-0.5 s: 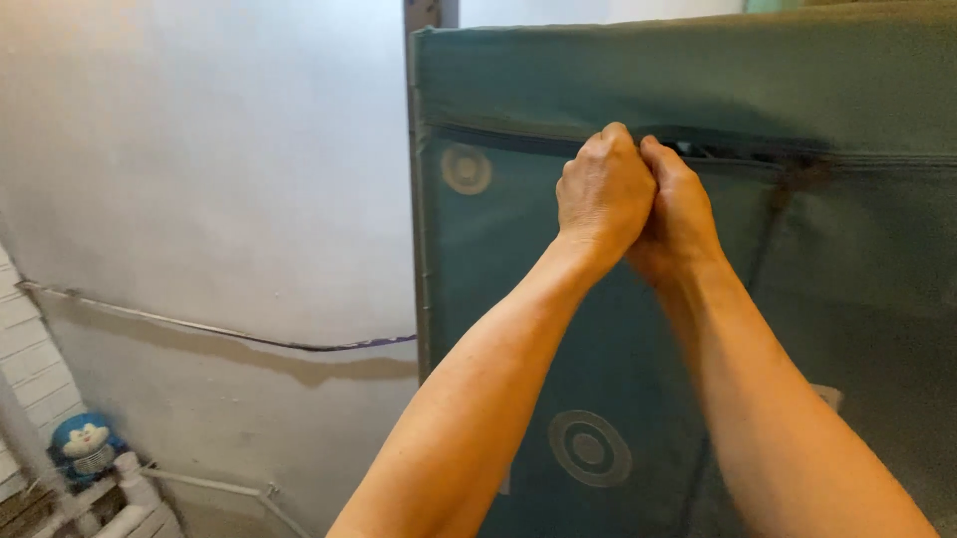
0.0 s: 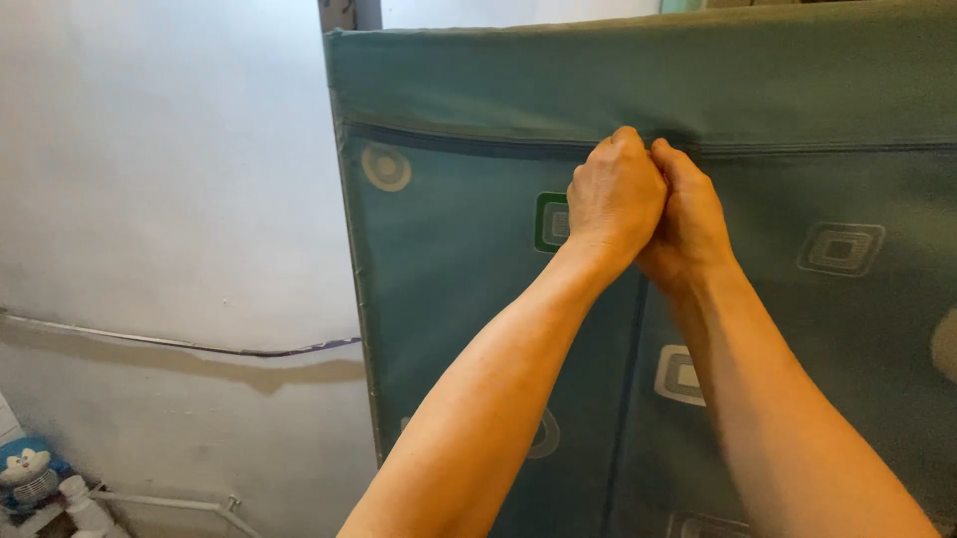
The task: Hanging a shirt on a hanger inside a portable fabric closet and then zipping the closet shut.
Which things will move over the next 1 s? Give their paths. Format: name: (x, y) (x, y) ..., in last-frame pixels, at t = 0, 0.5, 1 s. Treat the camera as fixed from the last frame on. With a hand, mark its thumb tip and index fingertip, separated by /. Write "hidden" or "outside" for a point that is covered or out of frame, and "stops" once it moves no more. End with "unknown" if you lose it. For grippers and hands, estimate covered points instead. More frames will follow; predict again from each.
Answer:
closet zipper pull: (643, 145) (662, 164) (669, 173)
left hand: (645, 153)/(632, 163) (665, 176)/(653, 184) (646, 337)/(642, 339)
right hand: (660, 144)/(634, 162) (677, 170)/(649, 187) (659, 328)/(625, 330)

